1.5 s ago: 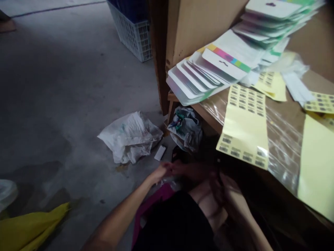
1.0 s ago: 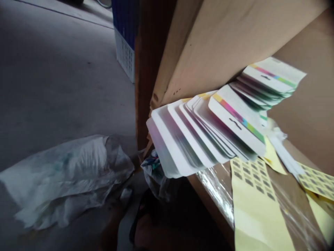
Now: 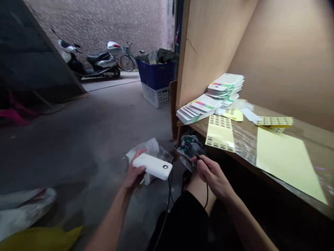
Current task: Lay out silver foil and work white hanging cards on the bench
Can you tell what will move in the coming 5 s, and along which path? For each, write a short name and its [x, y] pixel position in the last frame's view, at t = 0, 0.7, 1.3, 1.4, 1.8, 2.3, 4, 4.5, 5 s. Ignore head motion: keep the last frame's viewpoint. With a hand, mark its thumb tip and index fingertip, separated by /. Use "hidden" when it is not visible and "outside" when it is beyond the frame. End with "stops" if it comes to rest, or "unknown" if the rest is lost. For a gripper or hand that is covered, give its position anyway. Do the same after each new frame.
white power bank: [153, 166] [176, 154] [179, 157] [176, 155] [174, 155] [183, 153] hidden hidden hidden
black charging cable: [207, 192] [179, 203] [176, 207] [174, 205] [172, 207] [183, 197] [179, 124] [181, 121] [188, 128]
left hand: [143, 168]/[145, 151] [170, 144]/[177, 142] [169, 144]/[176, 136] [168, 143]/[176, 136] [168, 143]/[175, 137] [178, 138]/[185, 132] unknown
right hand: [197, 162]/[192, 161] [191, 180]/[188, 192] [197, 186]/[192, 197] [196, 186]/[191, 197] [188, 190]/[190, 201] [201, 184]/[199, 199] [188, 97]/[187, 98] [193, 98]/[194, 100] [190, 102]/[192, 102]

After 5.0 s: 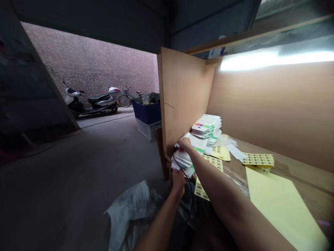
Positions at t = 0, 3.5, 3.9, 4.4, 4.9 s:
black charging cable: [180, 171] [165, 174] stops
partly used yellow barcode sticker sheet: [210, 174] [214, 171] [221, 182] [222, 181] [226, 197]
creased full yellow barcode sticker sheet: [258, 160] [258, 160] [258, 160] [256, 159] [217, 182]
blank yellow backing sheet: [282, 208] [282, 208] [288, 212] [297, 220] [297, 220]
left hand: [184, 169]/[183, 164] [229, 196]/[224, 180] [231, 175]/[224, 164] [231, 183]/[223, 169] [212, 164]/[212, 162]
right hand: [179, 143]/[180, 143] outside [293, 243]/[292, 234] [273, 156]/[268, 155] [239, 187]/[230, 181]

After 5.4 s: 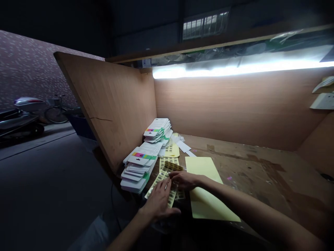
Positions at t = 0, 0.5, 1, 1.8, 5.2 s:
partly used yellow barcode sticker sheet: [170, 166] [170, 166] [177, 187] hidden hidden
creased full yellow barcode sticker sheet: [164, 185] [165, 178] [166, 172] [162, 161] [191, 178]
left hand: [178, 211]/[171, 179] [173, 202]/[174, 185] [185, 185]/[183, 172] [178, 160]/[177, 158] unknown
right hand: [178, 185]/[169, 183] [176, 160]/[177, 161] [173, 149]/[172, 150] [177, 154]/[176, 155] outside

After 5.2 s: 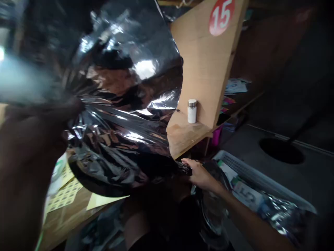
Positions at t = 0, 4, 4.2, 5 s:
silver foil sheet: [117, 112] [132, 156] [126, 160] [109, 159]

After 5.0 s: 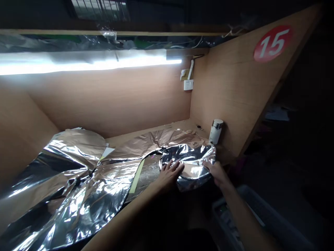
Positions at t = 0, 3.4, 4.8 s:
silver foil sheet: [128, 164] [134, 158] [145, 152]
left hand: [177, 179]/[181, 165] [185, 230]/[186, 225] [169, 130]/[168, 133]
right hand: [203, 163]/[203, 163] [231, 183]/[228, 184] [179, 142]/[180, 136]

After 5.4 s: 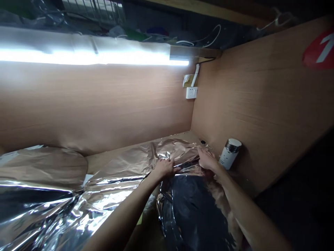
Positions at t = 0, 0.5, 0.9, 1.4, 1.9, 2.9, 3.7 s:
silver foil sheet: [136, 181] [129, 194] [134, 183] [132, 186] [127, 184] [109, 203] [133, 221]
left hand: [180, 170]/[175, 163] [158, 155]/[162, 155] [133, 165]/[136, 162] [126, 186]/[123, 175] [125, 197]/[117, 184] outside/[68, 249] [164, 235]/[151, 202]
right hand: [200, 159]/[196, 149] [176, 128]/[176, 117] [149, 149]/[148, 144] [140, 162]/[143, 158] [144, 152]/[143, 151] [65, 129]/[61, 126] [189, 173]/[191, 168]

